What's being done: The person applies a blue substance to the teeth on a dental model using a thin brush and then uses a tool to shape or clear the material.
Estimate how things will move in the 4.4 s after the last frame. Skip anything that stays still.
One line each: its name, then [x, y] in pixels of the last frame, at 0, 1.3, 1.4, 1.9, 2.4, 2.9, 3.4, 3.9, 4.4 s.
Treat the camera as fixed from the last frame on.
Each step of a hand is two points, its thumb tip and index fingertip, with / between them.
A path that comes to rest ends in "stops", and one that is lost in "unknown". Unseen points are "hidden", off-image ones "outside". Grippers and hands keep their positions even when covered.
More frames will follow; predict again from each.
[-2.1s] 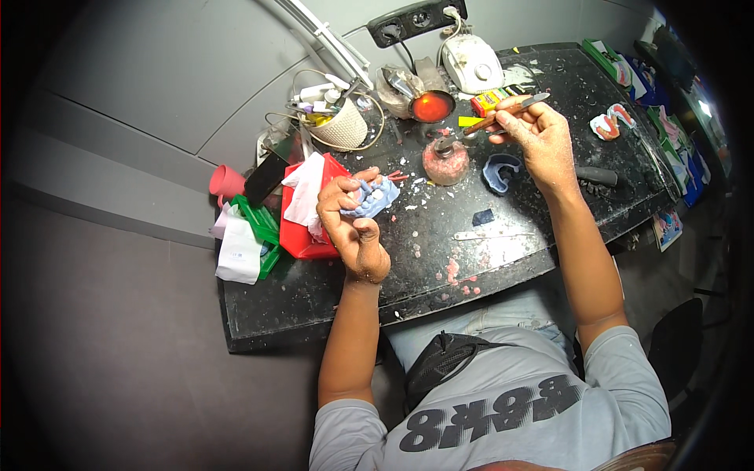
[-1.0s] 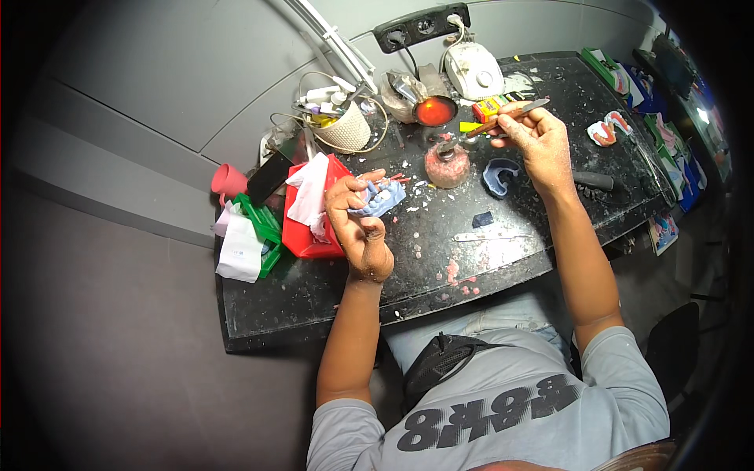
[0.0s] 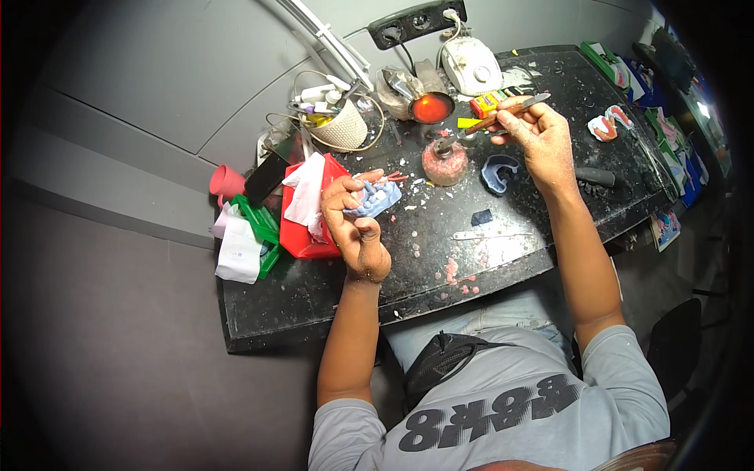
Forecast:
blue dental model: [373, 198] [389, 198] [390, 199] [390, 196] [422, 218] stops
wax knife with wooden handle: [498, 118] [467, 203] [465, 206] [466, 204] [460, 230] stops
left hand: [367, 218]/[356, 201] [398, 218]/[374, 201] [403, 219]/[374, 201] [404, 221]/[374, 198] [415, 233]/[413, 206] [433, 241]/[411, 214] [440, 246]/[413, 212] stops
right hand: [502, 114]/[497, 106] [468, 178]/[489, 191] [470, 178]/[492, 191] [467, 172]/[485, 184] [454, 213]/[444, 201] [453, 216]/[449, 206] stops

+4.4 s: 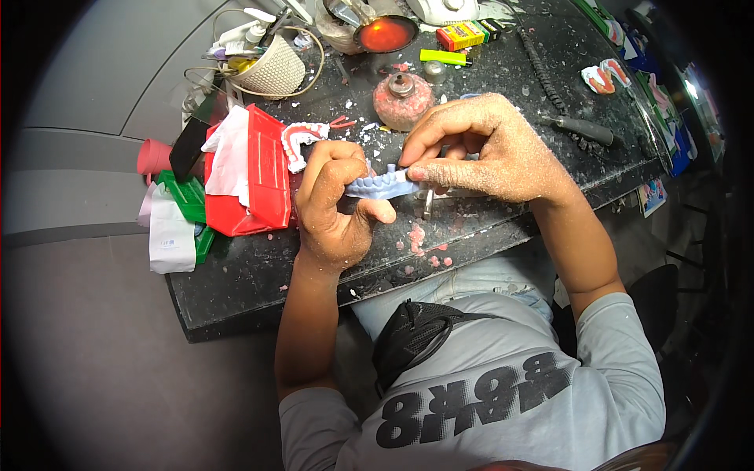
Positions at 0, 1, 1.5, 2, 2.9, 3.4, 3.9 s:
blue dental model: [382, 185] [383, 184] [342, 145] [326, 144] [302, 145] [292, 146] [284, 158]
wax knife with wooden handle: [429, 197] [429, 197] [433, 163] [441, 165] [456, 90] [482, 47] [473, 47]
left hand: [408, 217]/[367, 172] [409, 214]/[369, 172] [375, 167]/[331, 158] [366, 154]/[321, 144] [350, 140]/[268, 135] [343, 142]/[263, 138] [295, 187]/[245, 161]
right hand: [419, 178]/[411, 163] [419, 177]/[411, 163] [432, 147]/[435, 139] [432, 152]/[435, 146] [455, 84]/[463, 53] [489, 42]/[491, 33] [483, 40]/[479, 37]

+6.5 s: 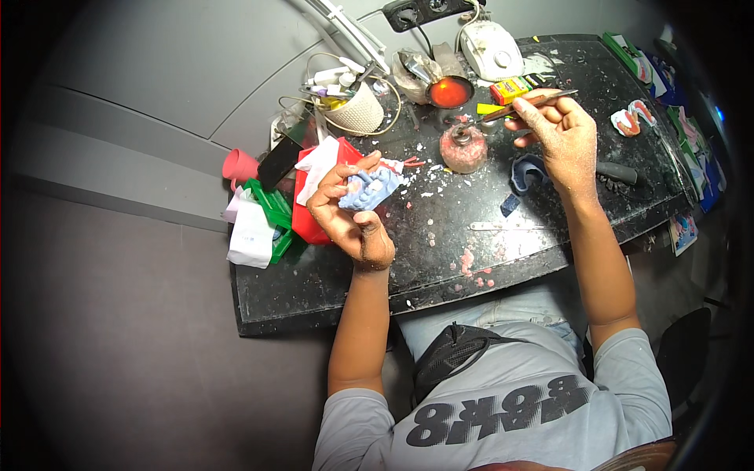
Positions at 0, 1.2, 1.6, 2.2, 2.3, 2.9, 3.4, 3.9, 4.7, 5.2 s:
blue dental model: hidden [369, 190] [369, 191] [369, 192] [368, 192] [373, 191] [375, 179] [371, 175] [370, 174] [378, 174]
wax knife with wooden handle: [514, 110] [513, 109] [512, 110] [510, 111] [511, 110] [510, 78] [500, 81] [439, 107] [430, 123] [513, 75]
right hand: [520, 103]/[518, 98] [519, 103]/[517, 99] [517, 104]/[516, 99] [518, 103]/[516, 99] [519, 101]/[517, 96] [516, 75]/[515, 69] [517, 72]/[515, 68] [456, 102]/[454, 85] [445, 123]/[439, 100] [519, 68]/[520, 63]

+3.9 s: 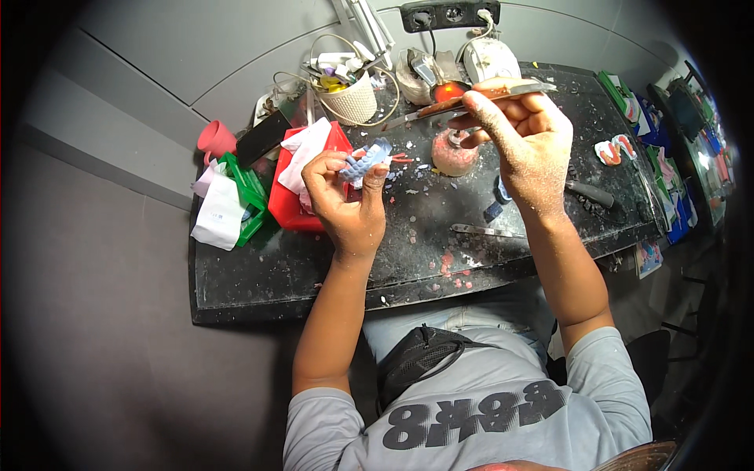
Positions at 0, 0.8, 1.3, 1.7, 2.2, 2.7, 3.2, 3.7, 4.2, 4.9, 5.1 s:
blue dental model: [366, 161] [365, 161] [374, 162] [379, 164] [381, 165] [381, 166] [393, 170] [407, 180] [417, 178] [429, 200] [430, 203]
wax knife with wooden handle: [457, 104] [451, 115] [517, 92] [498, 102] [471, 118] [471, 118] [510, 163] [493, 150] stops
left hand: [382, 164]/[344, 163] [375, 164]/[342, 164] [384, 168]/[349, 163] [386, 172]/[354, 163] [387, 172]/[356, 163] [385, 173]/[356, 164] [425, 194]/[370, 173] [441, 197]/[398, 189] [442, 204]/[402, 179] [448, 226]/[408, 165] [449, 225]/[407, 169]
right hand: [474, 102]/[472, 88] [463, 119]/[459, 98] [524, 87]/[525, 83] [513, 97]/[508, 94] [483, 117]/[478, 104] [484, 117]/[481, 102] [509, 141]/[519, 155] [458, 181]/[463, 180] [435, 185]/[438, 172] [446, 195]/[445, 181] [441, 198]/[444, 172]

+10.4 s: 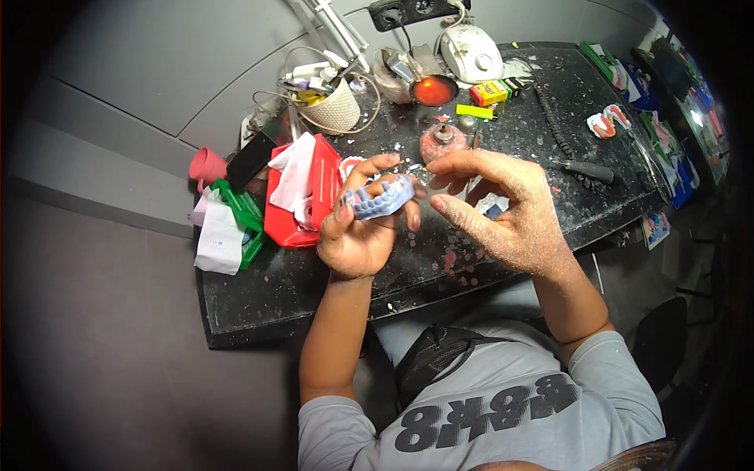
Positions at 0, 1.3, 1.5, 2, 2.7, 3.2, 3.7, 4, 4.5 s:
blue dental model: [381, 198] [396, 196] stops
left hand: [338, 208]/[391, 155] [353, 190]/[395, 169] [353, 190]/[395, 171] [353, 191]/[395, 172] [364, 198]/[395, 173] unknown
right hand: [442, 207]/[436, 172] [421, 224]/[415, 183] [421, 225]/[412, 185] [421, 226]/[412, 187] [424, 205]/[422, 193] [422, 207]/[422, 195] [422, 209]/[422, 197] [422, 209]/[422, 197] [429, 200]/[420, 187]

